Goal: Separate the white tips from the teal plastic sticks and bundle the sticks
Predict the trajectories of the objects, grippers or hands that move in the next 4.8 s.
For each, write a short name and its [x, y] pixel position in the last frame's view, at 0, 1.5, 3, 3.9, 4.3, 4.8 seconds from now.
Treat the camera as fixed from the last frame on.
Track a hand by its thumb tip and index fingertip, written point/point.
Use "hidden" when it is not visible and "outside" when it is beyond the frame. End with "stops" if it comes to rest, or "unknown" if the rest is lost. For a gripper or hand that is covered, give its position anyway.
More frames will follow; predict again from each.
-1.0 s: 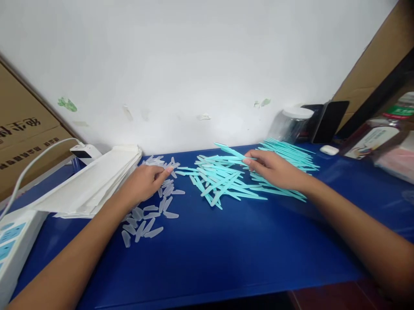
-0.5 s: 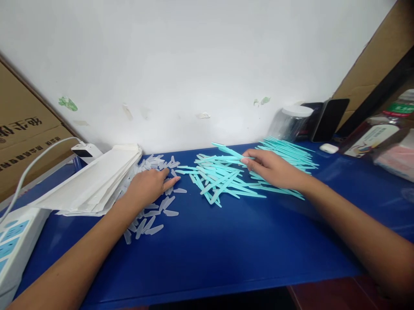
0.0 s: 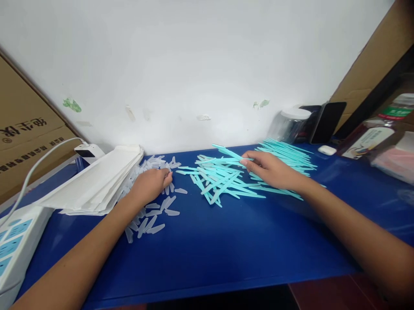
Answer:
bunch of teal plastic sticks: [234, 156] [235, 156] [228, 168] [229, 175] [232, 182] [231, 171]
translucent white plastic tip: hidden hidden [196, 178] [206, 186] [212, 196] [206, 185]
left hand: [172, 174]/[166, 181] [174, 173]/[167, 184] [196, 183]/[179, 191] [202, 192]/[186, 199] [209, 205]/[191, 208] [202, 194]/[184, 197]
right hand: [240, 161]/[247, 170] [240, 162]/[247, 170] [233, 172]/[241, 184] [237, 174]/[255, 188] [235, 184]/[261, 191] [236, 171]/[258, 182]

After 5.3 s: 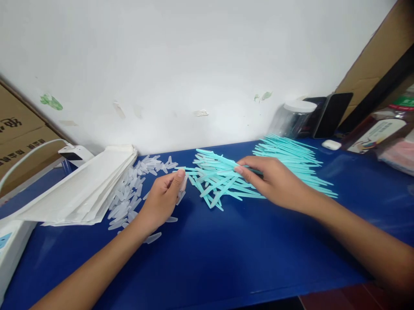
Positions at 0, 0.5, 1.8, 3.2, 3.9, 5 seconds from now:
bunch of teal plastic sticks: [226, 167] [220, 175] [218, 178] [218, 186] [225, 168] [225, 183]
translucent white plastic tip: [183, 180] [190, 176] [196, 176] [205, 196] hidden hidden
left hand: [188, 172]/[177, 195] [194, 175]/[187, 193] [203, 178]/[198, 192] [217, 195]/[223, 209] [198, 181]/[203, 182] [191, 173]/[181, 179]
right hand: [235, 168]/[244, 180] [227, 179]/[233, 190] [226, 183]/[223, 184] [225, 191]/[219, 189] [236, 168]/[236, 177] [234, 187]/[240, 194]

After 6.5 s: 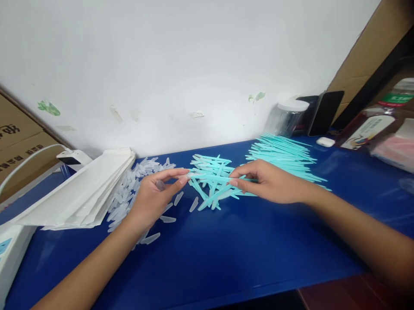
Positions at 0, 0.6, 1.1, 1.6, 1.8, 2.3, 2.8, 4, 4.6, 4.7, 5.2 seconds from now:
bunch of teal plastic sticks: [220, 183] [221, 192] [223, 185] [223, 184] [223, 184] [223, 184] [223, 184] [223, 187] [221, 194] [220, 179] [220, 181]
translucent white plastic tip: [193, 204] [193, 204] [193, 204] [195, 200] [192, 189] [190, 182] [190, 181] [196, 184] [193, 183] hidden hidden
translucent white plastic tip: [191, 176] [198, 187] hidden hidden hidden hidden hidden hidden hidden hidden hidden
left hand: [190, 179]/[188, 173] [197, 191]/[195, 187] [184, 173]/[182, 188] [195, 201]/[190, 206] [195, 191]/[189, 195] [192, 182]/[191, 181] [193, 184]/[188, 181] [195, 183]/[191, 196] [201, 188]/[196, 199] [192, 178]/[190, 188] [195, 191]/[189, 195]
right hand: [230, 189]/[240, 194] [231, 198]/[245, 204] [230, 187]/[232, 194] [231, 188]/[236, 195] [231, 187]/[235, 195] [231, 186]/[235, 195] [231, 187]/[235, 195] [229, 189]/[231, 195] [227, 197]/[233, 205] [229, 176]/[229, 186] [230, 172]/[225, 166]

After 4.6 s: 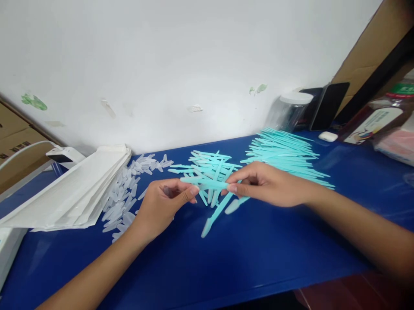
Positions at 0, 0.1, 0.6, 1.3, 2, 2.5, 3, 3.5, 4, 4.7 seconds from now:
bunch of teal plastic sticks: [221, 191] [219, 176] [219, 178] [225, 184] [229, 192] [222, 188] stops
left hand: [200, 186]/[195, 198] [190, 175]/[188, 185] [193, 189]/[188, 193] [199, 198]/[201, 188] [204, 198]/[209, 196] [204, 190]/[209, 183] [175, 178]/[158, 179] [168, 174]/[150, 173] [168, 172]/[158, 182] [153, 161]/[141, 181]
right hand: [228, 195]/[234, 203] [230, 173]/[230, 183] [230, 169]/[225, 163] [228, 171]/[222, 168] [240, 193]/[222, 188] [222, 190]/[218, 188] [256, 139]/[255, 141] [278, 159]/[280, 146] [270, 154]/[277, 157] [292, 132]/[293, 133]

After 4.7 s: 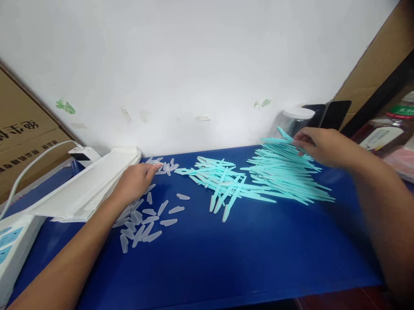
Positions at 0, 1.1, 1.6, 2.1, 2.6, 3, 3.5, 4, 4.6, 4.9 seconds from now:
bunch of teal plastic sticks: [289, 139] [273, 137] [272, 137] [264, 142] [254, 148] [255, 148] [254, 147] [251, 149] [221, 174] [222, 176]
left hand: [162, 165]/[150, 182] [185, 178]/[170, 192] [153, 158]/[147, 175] [174, 170]/[161, 166] [166, 174]/[162, 175] [170, 174]/[166, 174] [169, 173]/[168, 166] [166, 161]/[170, 163] [187, 175]/[183, 186] [191, 180]/[188, 181]
right hand: [294, 144]/[295, 146] [279, 141]/[281, 143] [277, 141]/[279, 143] [268, 146]/[271, 149] [259, 152]/[263, 156] [260, 152]/[263, 155] [260, 151]/[263, 155] [255, 153]/[260, 159] [234, 181]/[239, 187] [233, 181]/[238, 187]

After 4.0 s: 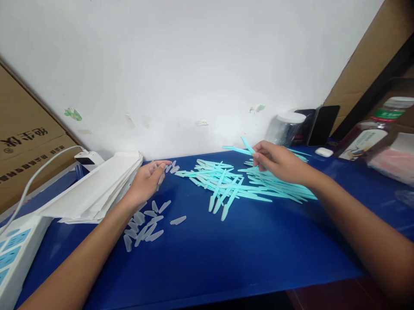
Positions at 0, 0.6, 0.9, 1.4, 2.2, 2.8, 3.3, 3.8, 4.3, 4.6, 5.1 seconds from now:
bunch of teal plastic sticks: [248, 151] [220, 174] [221, 176] [222, 174] [224, 173] [223, 174] [223, 177] [225, 181] [225, 182] [224, 185] [223, 195]
translucent white plastic tip: hidden hidden hidden [198, 198] [202, 198] [195, 190] [193, 185] [196, 188] [198, 191] [202, 194] [208, 201]
left hand: [168, 163]/[172, 165] [188, 176]/[184, 186] [192, 180]/[189, 182] [191, 177]/[174, 195] [201, 201]/[204, 196] [195, 192]/[189, 200] [188, 188]/[180, 195] [188, 191]/[182, 198] [189, 192]/[184, 204] [189, 194]/[186, 205] [200, 202]/[192, 212]
right hand: [251, 154]/[257, 161] [232, 180]/[237, 186] [231, 181]/[236, 186] [233, 178]/[238, 183] [234, 177]/[240, 181] [233, 178]/[240, 183] [231, 181]/[239, 187] [233, 183]/[241, 190] [233, 183]/[242, 192] [231, 186]/[241, 195] [225, 194]/[240, 203]

